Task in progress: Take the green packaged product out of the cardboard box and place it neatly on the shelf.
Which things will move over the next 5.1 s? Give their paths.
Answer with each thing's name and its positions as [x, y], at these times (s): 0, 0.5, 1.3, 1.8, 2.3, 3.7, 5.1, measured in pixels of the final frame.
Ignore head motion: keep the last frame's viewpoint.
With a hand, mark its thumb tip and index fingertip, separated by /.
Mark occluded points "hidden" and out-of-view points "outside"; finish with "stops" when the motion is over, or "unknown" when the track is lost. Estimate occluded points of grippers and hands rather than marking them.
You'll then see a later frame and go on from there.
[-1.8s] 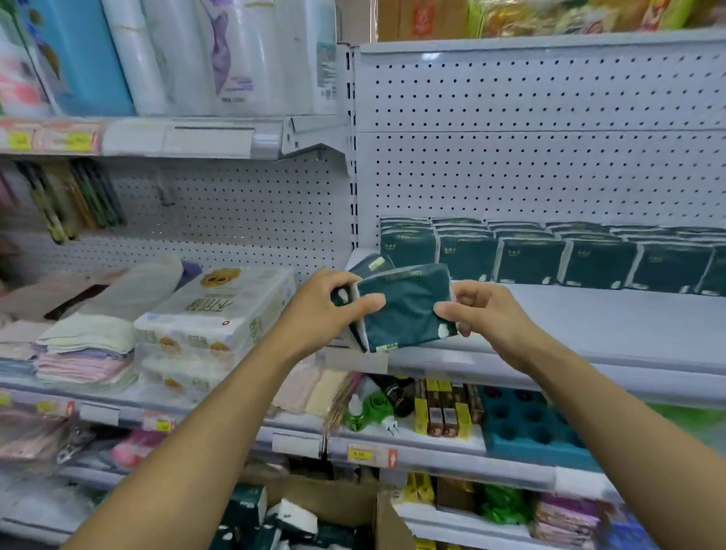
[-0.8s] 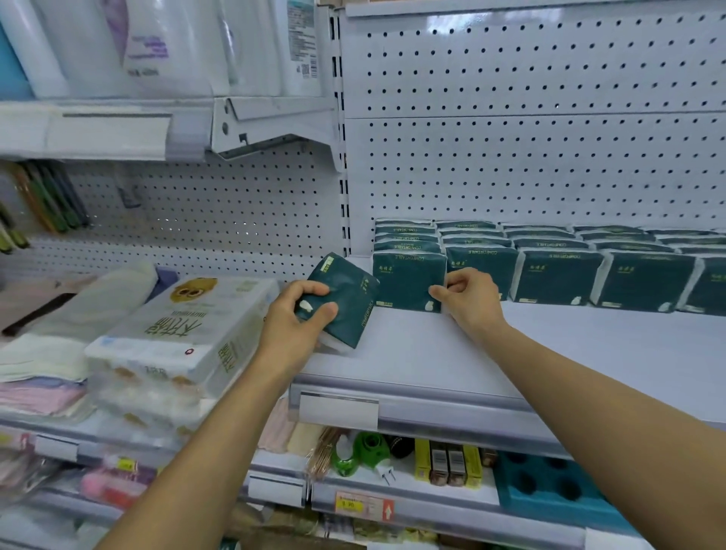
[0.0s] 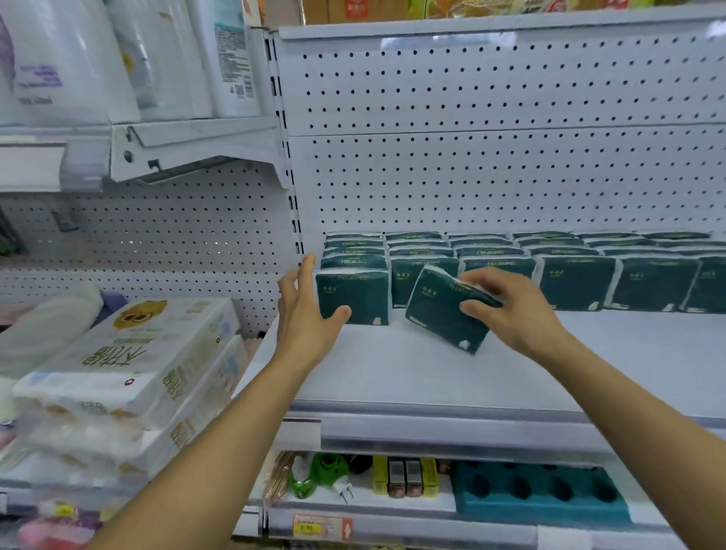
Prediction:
green tissue pack: [449, 308] [420, 295] [424, 290] stops
green tissue pack: hidden hidden hidden hidden hidden outside [438, 370]
green tissue pack: hidden hidden hidden hidden outside outside [408, 317]
left hand: [346, 302]/[309, 251] [357, 296]/[320, 254] [345, 305]/[315, 248] [255, 470]/[242, 417] outside outside [417, 327]/[413, 355]
right hand: [462, 304]/[457, 285] [434, 291]/[432, 264] [421, 298]/[429, 258] [318, 469]/[324, 415] outside outside [479, 380]/[471, 373]

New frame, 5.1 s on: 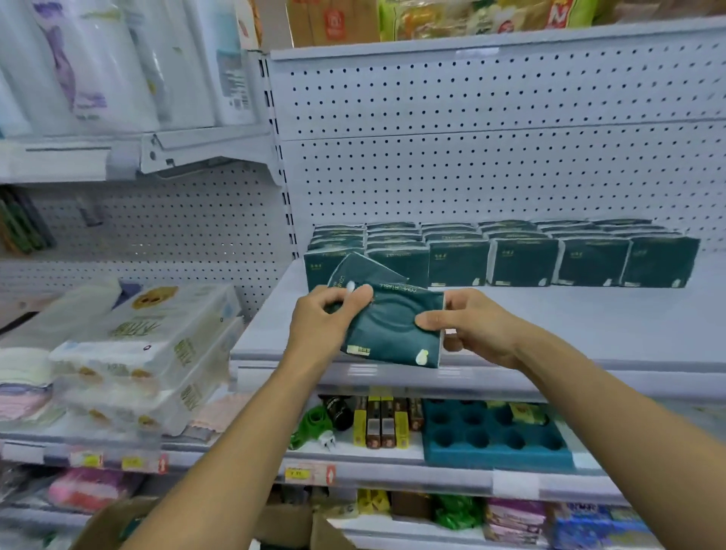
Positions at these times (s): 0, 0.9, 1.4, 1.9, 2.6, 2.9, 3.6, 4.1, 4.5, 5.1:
green tissue pack: [395, 325] [463, 273] stops
green tissue pack: [361, 276] [387, 279] [402, 286] [493, 304] [529, 272] [526, 272] [522, 264] stops
left hand: [369, 284]/[368, 307] [391, 280]/[368, 256] [402, 283]/[377, 255] [483, 293]/[482, 277] [458, 284]/[462, 234] [458, 283]/[461, 236] [439, 351]/[420, 306] outside/[153, 544] outside outside
right hand: [417, 324]/[418, 325] [481, 270]/[487, 257] [487, 258]/[517, 239] [518, 305]/[517, 297] [553, 274]/[558, 266] [551, 271]/[559, 265] [484, 344]/[491, 312] outside/[250, 514] outside outside

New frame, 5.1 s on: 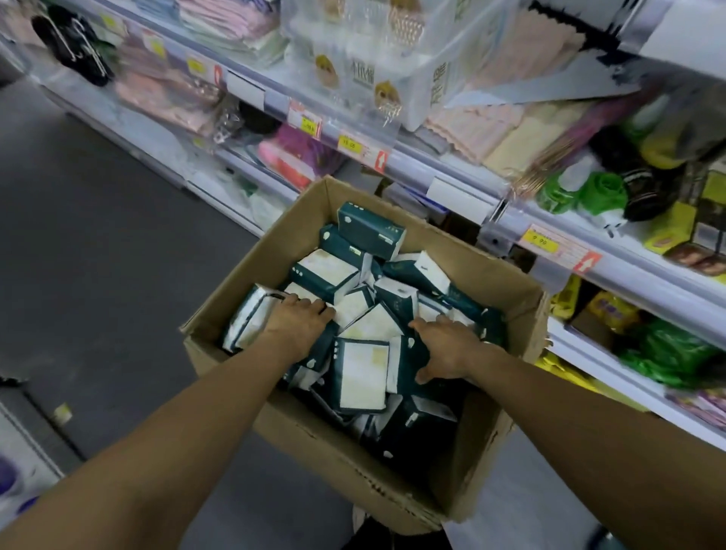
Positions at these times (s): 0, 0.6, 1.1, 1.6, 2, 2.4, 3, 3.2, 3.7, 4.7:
green tissue pack: [415, 363] [439, 319] [460, 311] [647, 256] outside hidden outside outside outside outside
green tissue pack: [319, 345] [310, 357] [314, 311] [521, 294] outside hidden hidden hidden hidden hidden
left hand: [306, 343]/[328, 302] [302, 363]/[323, 318] [326, 301]/[311, 289] [558, 259]/[531, 223] outside unknown
right hand: [414, 380]/[410, 321] [435, 319]/[446, 303] [473, 307]/[484, 293] [706, 315]/[651, 267] outside unknown

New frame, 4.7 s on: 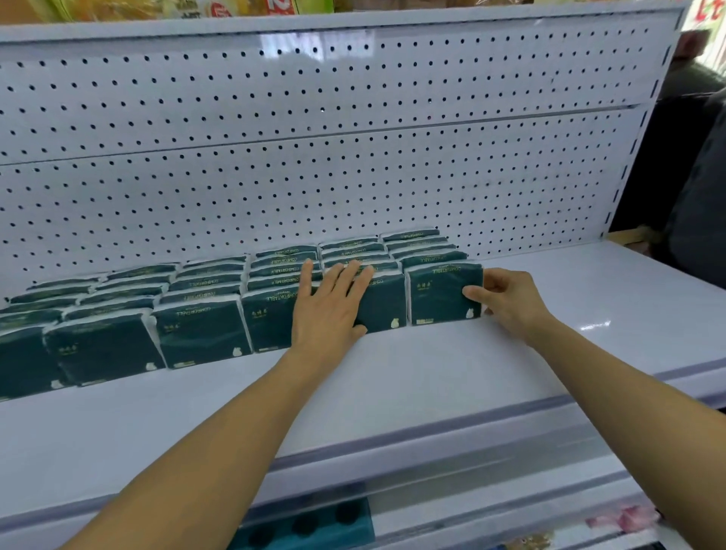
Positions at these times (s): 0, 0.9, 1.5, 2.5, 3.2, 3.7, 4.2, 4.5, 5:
left hand: [369, 316]/[367, 258] [340, 358]/[322, 303] outside outside outside outside outside outside outside
right hand: [468, 290]/[467, 281] [415, 348]/[427, 308] outside outside outside outside outside outside outside/[28, 358]

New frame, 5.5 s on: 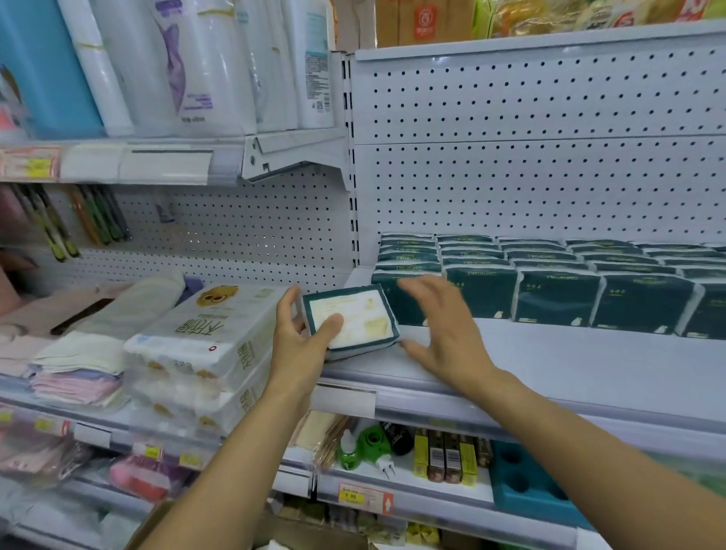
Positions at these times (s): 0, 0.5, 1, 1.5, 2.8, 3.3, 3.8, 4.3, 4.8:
green tissue pack: [351, 321] [413, 312] [498, 329] [479, 301] [473, 299] stops
green tissue pack: outside outside outside outside outside outside outside outside [363, 494]
green tissue pack: outside outside outside outside outside outside outside outside [263, 516]
left hand: [339, 315]/[305, 285] [374, 302]/[381, 303] [404, 301]/[359, 272] [396, 298]/[373, 273] outside/[177, 526] outside outside outside [294, 486]/[270, 452]
right hand: [400, 337]/[404, 282] [437, 315]/[437, 298] [515, 327]/[526, 327] [497, 297]/[518, 285] outside/[274, 533] outside/[278, 549] outside [298, 535]/outside [386, 494]/[384, 474]

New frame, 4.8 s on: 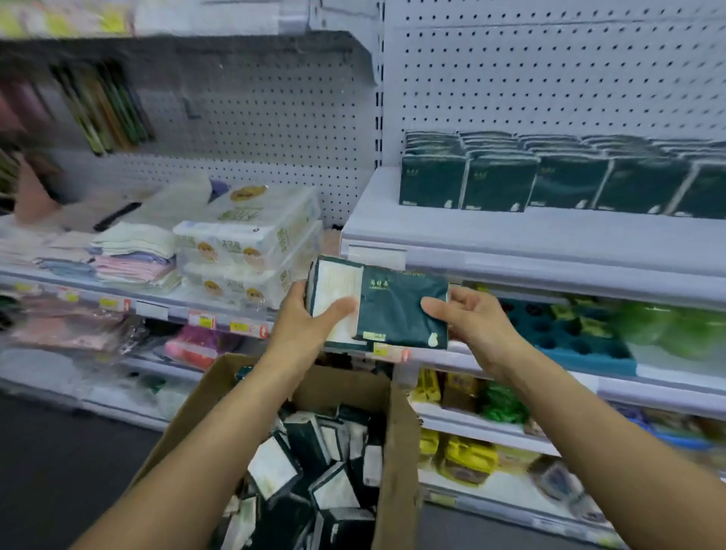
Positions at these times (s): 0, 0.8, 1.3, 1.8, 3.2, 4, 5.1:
green tissue pack: [403, 307] [593, 198] [575, 186] [620, 166] [620, 166] [620, 166] hidden
green tissue pack: [337, 302] [493, 192] [510, 196] [564, 179] [648, 194] [672, 178] hidden
left hand: [353, 294]/[329, 279] [495, 188]/[472, 182] [513, 189]/[489, 184] [555, 165]/[531, 166] [561, 204]/[577, 151] [571, 221]/[574, 164] [243, 439]/[224, 416]
right hand: [422, 302]/[419, 295] [606, 201]/[633, 204] [588, 185]/[611, 177] [557, 233]/[571, 177] [667, 197]/[685, 190] [676, 200]/[709, 163] [316, 405]/[318, 382]

